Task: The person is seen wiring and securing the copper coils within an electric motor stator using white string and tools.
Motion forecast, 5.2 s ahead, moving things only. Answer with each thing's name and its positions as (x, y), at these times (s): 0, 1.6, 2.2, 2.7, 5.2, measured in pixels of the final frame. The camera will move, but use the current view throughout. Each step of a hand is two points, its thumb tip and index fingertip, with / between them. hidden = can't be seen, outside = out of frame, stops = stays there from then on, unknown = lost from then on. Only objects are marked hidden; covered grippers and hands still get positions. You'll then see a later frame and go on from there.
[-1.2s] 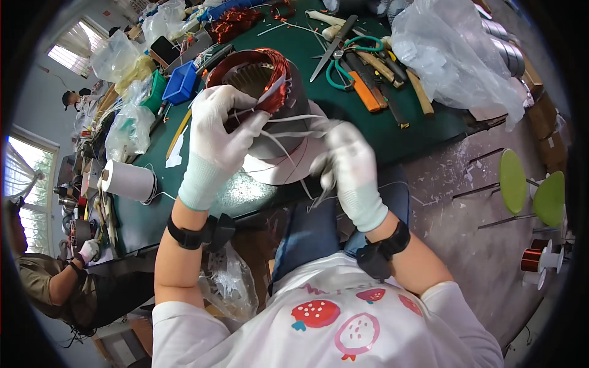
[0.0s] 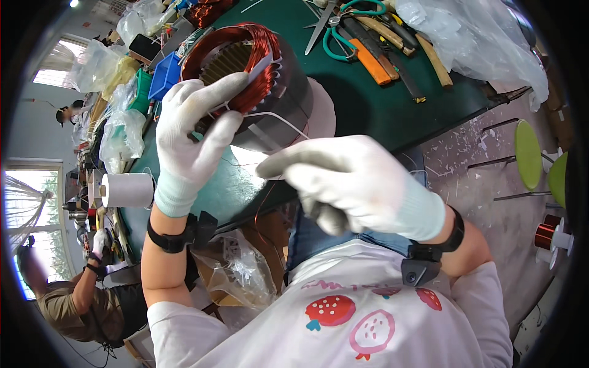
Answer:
motor stator with copper coils: (253, 85) (232, 81) (246, 93) (262, 86) (237, 77)
white lacing string: (281, 121) (282, 100) (310, 211) (356, 147) (271, 158)
left hand: (222, 111)/(227, 74) (271, 153)/(258, 125) (229, 107)/(211, 104) (229, 120)/(218, 91) (246, 127)/(231, 104)
right hand: (299, 168)/(277, 176) (348, 129)/(325, 181) (500, 178)/(493, 164) (507, 195)/(504, 177) (265, 90)/(260, 90)

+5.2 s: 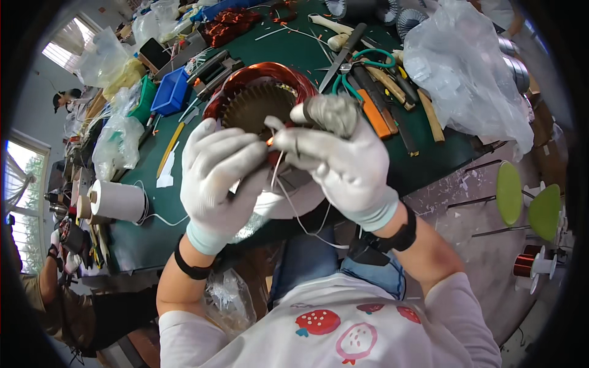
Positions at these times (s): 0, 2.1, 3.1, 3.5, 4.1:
motor stator with copper coils: (265, 120) (289, 148) (308, 157) (302, 143) (264, 122)
white lacing string: (290, 202) (307, 204) (405, 161) (350, 213) (314, 168)
left hand: (264, 167)/(259, 146) (245, 164)/(243, 132) (237, 145)/(275, 120) (267, 148)/(286, 137) (274, 158)/(271, 141)
right hand: (297, 142)/(290, 140) (400, 225)/(383, 201) (503, 254)/(507, 243) (489, 202)/(482, 192) (404, 206)/(351, 202)

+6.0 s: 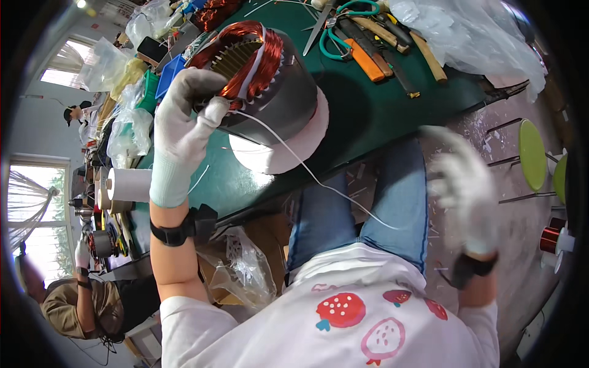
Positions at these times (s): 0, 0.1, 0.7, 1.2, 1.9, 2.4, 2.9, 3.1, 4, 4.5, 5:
motor stator with copper coils: (256, 83) (247, 75) (216, 82) (216, 82) (235, 71) (260, 81) (262, 80) (259, 80) (252, 82) stops
white lacing string: (308, 171) (263, 121) (316, 132) (363, 126) (259, 113) (270, 103) (348, 159) (277, 129) (375, 80) (274, 122) (290, 121)
metal lacing needle: hidden hidden (99, 98) hidden hidden hidden hidden hidden hidden (293, 89) hidden
left hand: (223, 102)/(217, 81) (227, 96)/(224, 71) (97, 86)/(109, 53) (310, 213)/(336, 194) (231, 112)/(229, 89) (236, 85)/(233, 86) (224, 98)/(224, 88) (228, 98)/(227, 89) (194, 86)/(217, 58) (309, 208)/(328, 194) (238, 131)/(226, 103)
right hand: (482, 171)/(471, 149) (310, 156)/(294, 153) (296, 115)/(255, 94) (528, 160)/(523, 153) (280, 165)/(277, 171) (298, 171)/(297, 165) (518, 201)/(515, 179) (353, 158)/(324, 150) (534, 177)/(537, 163) (321, 105)/(312, 101) (378, 146)/(342, 147)

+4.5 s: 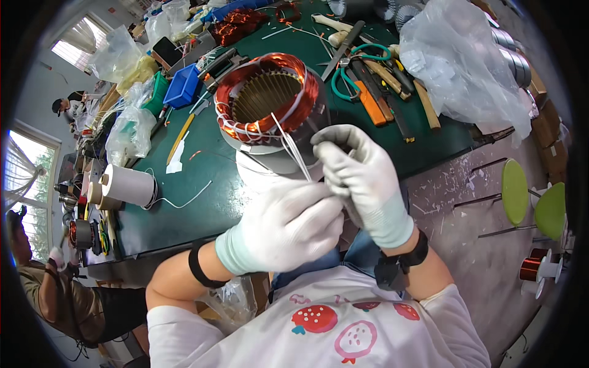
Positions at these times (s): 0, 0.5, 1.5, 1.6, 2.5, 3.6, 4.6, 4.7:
motor stator with copper coils: (271, 110) (271, 110) (281, 113) (282, 115) (284, 107) (293, 111) (277, 100) (266, 101)
white lacing string: (294, 155) (320, 160) (356, 173) (388, 153) (280, 147) (347, 183) (308, 143) (272, 131)
metal lacing needle: (314, 128) hidden hidden hidden hidden hidden hidden (343, 85)
left hand: (314, 231)/(335, 221) (261, 157)/(262, 132) (249, 130)/(252, 107) (251, 133)/(258, 108) (261, 120)/(278, 101) (278, 145)/(292, 128) (282, 148)/(283, 125) (273, 142)/(279, 114)
right hand: (336, 146)/(327, 140) (390, 190)/(356, 185) (523, 289)/(530, 278) (513, 248)/(512, 232) (304, 155)/(289, 168) (377, 222)/(372, 208) (319, 175)/(307, 185) (321, 123)/(285, 137)

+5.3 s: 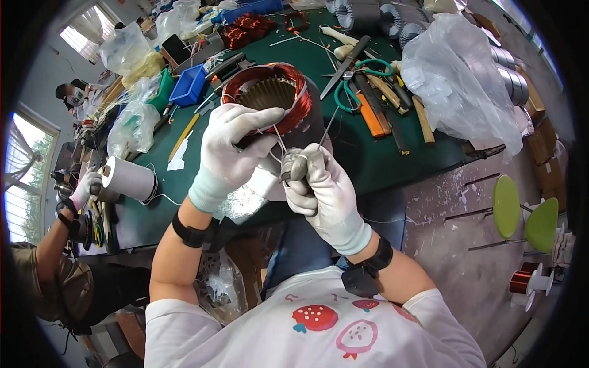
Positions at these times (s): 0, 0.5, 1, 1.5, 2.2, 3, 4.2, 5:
motor stator with copper coils: (272, 112) (272, 116) (261, 120) (270, 123) (270, 123) (268, 133) (280, 133) (280, 135)
white lacing string: (280, 147) (278, 149) (349, 198) (302, 181) (272, 147) (314, 161) (367, 162) (407, 172)
metal lacing needle: (327, 130) (302, 153) hidden hidden (285, 145) hidden hidden hidden
left hand: (264, 143)/(273, 113) (265, 145)/(274, 118) (244, 141)/(243, 128) (255, 146)/(259, 120) (241, 92)/(258, 82) (260, 110)/(267, 109) (288, 98)/(286, 88) (286, 125)/(284, 108)
right hand: (318, 153)/(298, 169) (285, 179)/(282, 186) (522, 270)/(524, 255) (326, 220)/(309, 216) (293, 157)/(295, 160) (375, 169)/(362, 168) (515, 222)/(515, 217) (524, 242)/(525, 237)

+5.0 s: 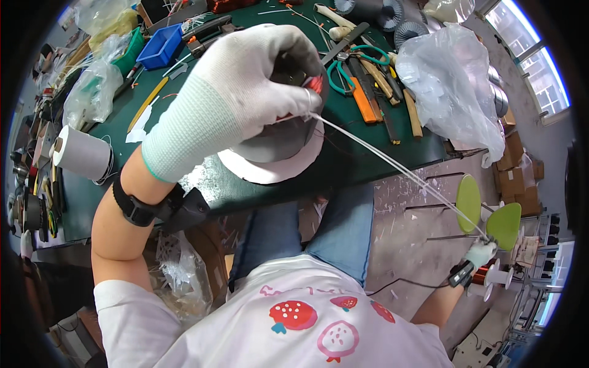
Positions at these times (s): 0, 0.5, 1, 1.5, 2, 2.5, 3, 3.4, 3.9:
motor stator with copper coils: (274, 106) (275, 108) (280, 104) (262, 91) stops
white lacing string: (391, 163) (386, 161) (387, 166) (374, 204) (339, 183) (329, 177) (324, 172) stops
metal lacing needle: hidden hidden hidden (441, 235) (427, 227) (412, 224) (397, 223) (405, 215) (397, 216)
left hand: (304, 94)/(303, 73) (301, 91)/(299, 66) (302, 94)/(307, 76) (306, 149)/(341, 144) (385, 241)/(389, 227) (369, 224)/(371, 219) (372, 236)/(367, 225) (364, 233)/(362, 227) (365, 233)/(366, 221)
right hand: (489, 240)/(490, 236) (485, 237)/(485, 232) (484, 245)/(483, 241) (474, 232)/(471, 224) (432, 228)/(417, 213) (411, 220)/(400, 210) (394, 226)/(385, 217) (403, 212)/(393, 213) (394, 212)/(386, 212)

